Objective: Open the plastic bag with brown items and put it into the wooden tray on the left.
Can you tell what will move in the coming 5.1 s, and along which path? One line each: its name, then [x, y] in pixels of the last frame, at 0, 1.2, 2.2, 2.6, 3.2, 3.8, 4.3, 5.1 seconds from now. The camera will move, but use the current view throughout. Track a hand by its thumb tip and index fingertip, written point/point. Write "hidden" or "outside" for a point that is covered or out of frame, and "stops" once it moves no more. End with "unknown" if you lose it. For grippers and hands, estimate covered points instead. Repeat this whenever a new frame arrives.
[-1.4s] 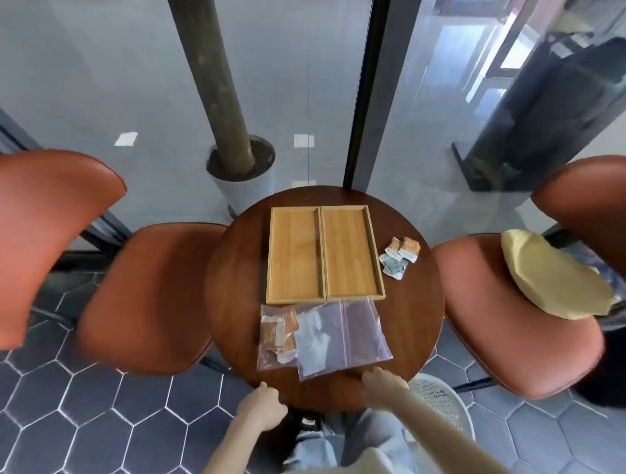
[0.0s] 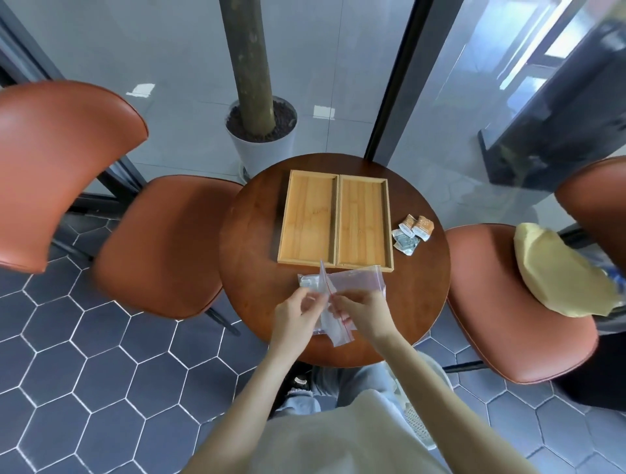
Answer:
clear zip bag for brown packets: [338, 303] [349, 305] [355, 263] [332, 242] [326, 217] [317, 206] [312, 190] [314, 224]
bunch of brown packets: hidden [340, 307] [331, 288] [328, 281] [317, 257] [314, 230] [313, 211] [316, 202]
left hand: [325, 296]/[325, 304] [339, 298]/[323, 309] [348, 262]/[354, 259] [291, 259]/[293, 247] [306, 246]/[303, 250] [278, 273]/[263, 257] [277, 284]/[266, 260] [276, 279]/[266, 261]
right hand: [337, 298]/[329, 306] [371, 296]/[366, 292] [342, 307]/[345, 296] [341, 285]/[341, 285] [330, 248]/[330, 250] [325, 228]/[331, 228] [319, 201]/[321, 201] [341, 212]/[333, 212]

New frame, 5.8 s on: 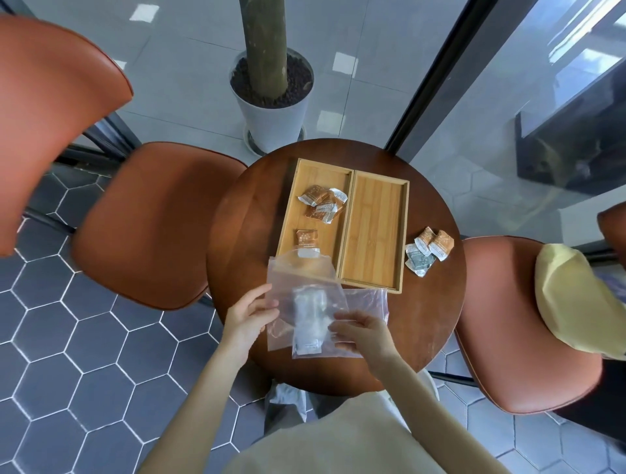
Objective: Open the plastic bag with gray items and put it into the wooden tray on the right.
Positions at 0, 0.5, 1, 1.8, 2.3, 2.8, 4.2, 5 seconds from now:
clear zip bag for brown packets: [303, 301] [256, 309] [254, 300] [264, 309] stops
clear zip bag for gray packets: [340, 321] [340, 321] [340, 321] [340, 321] [350, 324] [352, 332] [348, 352] [350, 346]
bunch of gray packets: [311, 319] [311, 319] [311, 319] [311, 319] [311, 319] hidden hidden [348, 365]
left hand: [278, 314]/[274, 288] [230, 333]/[228, 312] [266, 343]/[262, 311] [299, 334]/[283, 294] [298, 325]/[284, 292] [297, 317]/[289, 307] [338, 356]/[347, 364] [353, 351]/[340, 341]
right hand: [332, 329]/[333, 319] [298, 319]/[296, 311] [314, 298]/[316, 286] [376, 336]/[408, 325] [383, 324]/[385, 321] [356, 329]/[350, 323] [363, 351]/[362, 357] [369, 358]/[371, 336]

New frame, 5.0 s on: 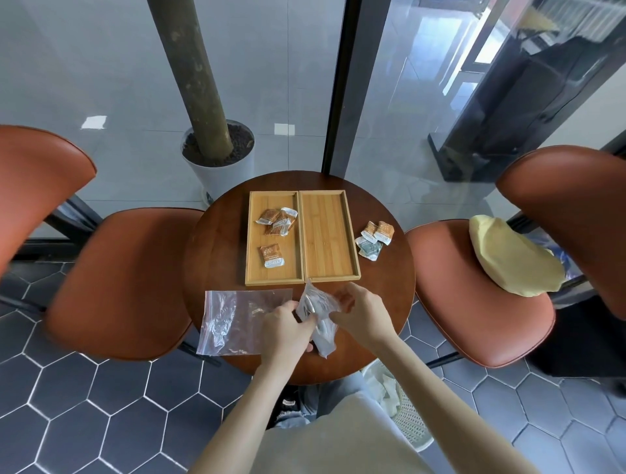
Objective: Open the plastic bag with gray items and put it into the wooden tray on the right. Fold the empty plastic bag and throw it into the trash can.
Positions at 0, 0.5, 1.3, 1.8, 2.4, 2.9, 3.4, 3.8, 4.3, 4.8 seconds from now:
clear zip bag for gray packets: [320, 316] [341, 306] [337, 253] [333, 240] [333, 229] [329, 212] [337, 215] [316, 268] [284, 325] [252, 320]
bunch of gray packets: [323, 334] [329, 337] [333, 293] [335, 273] [333, 258] [327, 231] stops
left hand: [318, 309]/[308, 308] [326, 295]/[321, 281] [302, 251]/[299, 245] [290, 336]/[278, 304] [287, 336]/[278, 303] [286, 336]/[278, 302] [286, 328]/[279, 301] [276, 292]/[277, 292] [249, 334]/[247, 322] [212, 324]/[211, 325]
right hand: [335, 315]/[332, 297] [377, 301]/[364, 293] [336, 281]/[338, 277] [336, 267]/[345, 262] [345, 250]/[343, 250] [340, 222]/[334, 221] [355, 206]/[352, 208] [343, 252]/[339, 252] [326, 290]/[317, 294] [287, 283]/[285, 287]

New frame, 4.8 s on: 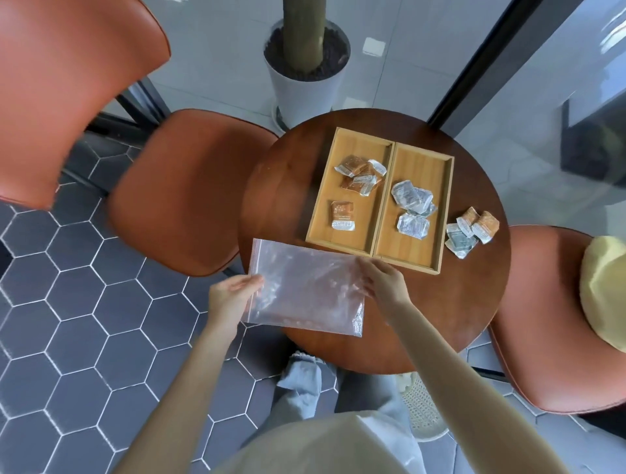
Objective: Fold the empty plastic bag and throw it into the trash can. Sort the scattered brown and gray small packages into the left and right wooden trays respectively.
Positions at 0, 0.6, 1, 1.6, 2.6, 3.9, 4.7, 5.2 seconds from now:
brown and white packet: [468, 220] [468, 220] [468, 220] [468, 220] [468, 220] [470, 219] [400, 208] [333, 207]
brown and white packet: [486, 227] [486, 227] [486, 227] [486, 227] [486, 227] [487, 226] [436, 204] [371, 228]
left hand: [263, 279]/[262, 278] [259, 268]/[255, 267] [251, 269]/[250, 265] [264, 290]/[279, 253] [311, 261]/[305, 251] [473, 218]/[459, 210] [397, 209]/[397, 211] [328, 206]/[325, 202]
right hand: [358, 261]/[354, 264] [335, 301]/[340, 271] [328, 302]/[332, 271] [327, 311]/[333, 278] [382, 295]/[374, 293] [487, 223]/[494, 235] [444, 205]/[441, 202] [375, 227]/[379, 222]

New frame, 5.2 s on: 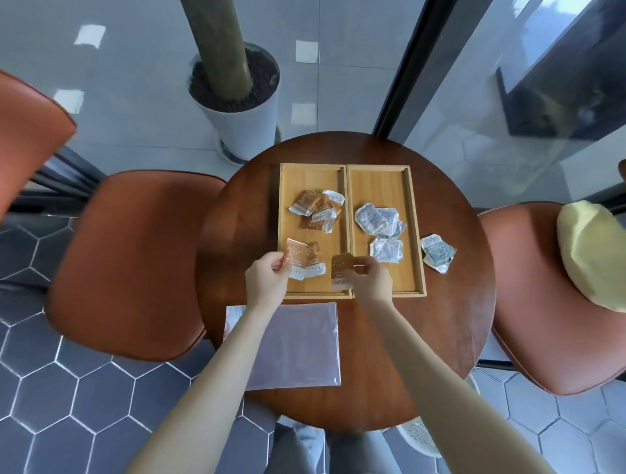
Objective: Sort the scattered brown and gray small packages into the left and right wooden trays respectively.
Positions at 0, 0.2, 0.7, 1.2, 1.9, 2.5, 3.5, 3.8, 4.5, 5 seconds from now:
brown and white packet: [296, 257] [297, 250] [300, 238] [297, 228] hidden hidden [306, 229] stops
brown and white packet: [342, 270] [331, 265] [328, 261] stops
gray and white packet: [433, 249] [433, 249] [433, 249] [433, 249] [433, 249] [433, 249] [433, 249] [439, 246] [440, 247] [382, 272]
gray and white packet: [441, 255] [441, 255] [441, 255] [441, 255] [441, 255] [441, 255] [441, 255] [445, 254] [461, 237] [416, 262]
left hand: [290, 260]/[286, 255] [296, 257]/[287, 242] [311, 269]/[302, 245] [333, 246]/[319, 216] [327, 235]/[309, 212] [318, 224]/[308, 206] [419, 228]/[413, 233] [437, 249]/[436, 227] [431, 243]/[425, 236] [375, 272]/[363, 269]
right hand: [347, 269]/[350, 260] [345, 275]/[349, 251] [336, 282]/[327, 261] [328, 223]/[323, 205] [334, 227]/[331, 212] [343, 250]/[329, 228] [458, 260]/[453, 263] [445, 269]/[455, 246] [456, 260]/[456, 244] [414, 280]/[409, 260]

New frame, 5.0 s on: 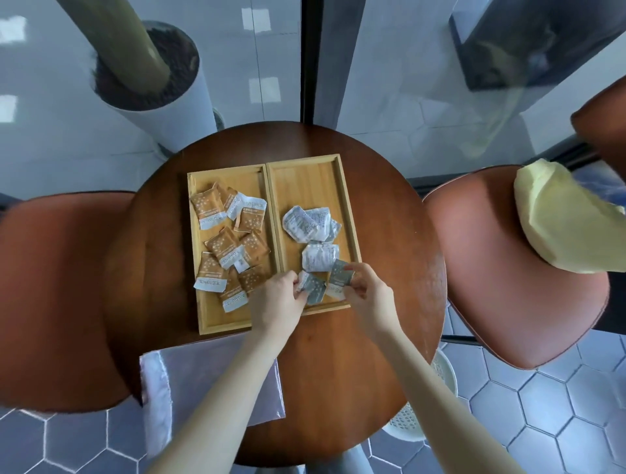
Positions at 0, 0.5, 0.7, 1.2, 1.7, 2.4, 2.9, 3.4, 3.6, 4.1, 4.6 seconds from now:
bunch of gray packets: [313, 233] [313, 233] [313, 233] [317, 225] [320, 220] [318, 219] [310, 225] [314, 220] [318, 219] [317, 211] [313, 203]
gray and white packet: [312, 287] [307, 285] [309, 280] [310, 270] stops
gray and white packet: [339, 278] [334, 285] [335, 278] [336, 270] [336, 260] stops
left hand: [307, 286]/[296, 284] [302, 300]/[298, 279] [303, 286]/[300, 267] [311, 238]/[304, 205] [314, 232]/[312, 211] [295, 204]/[293, 195] [304, 216]/[308, 213] [304, 245]/[293, 215] [316, 253]/[313, 219] [324, 241]/[310, 211] [320, 232]/[314, 206]
right hand: [351, 290]/[343, 267] [343, 308]/[341, 289] [345, 301]/[342, 282] [322, 274]/[319, 251] [324, 248]/[320, 248] [336, 247]/[332, 243] [318, 211]/[320, 207] [345, 222]/[339, 207] [340, 235]/[342, 220] [355, 211]/[351, 212] [351, 208]/[349, 211]

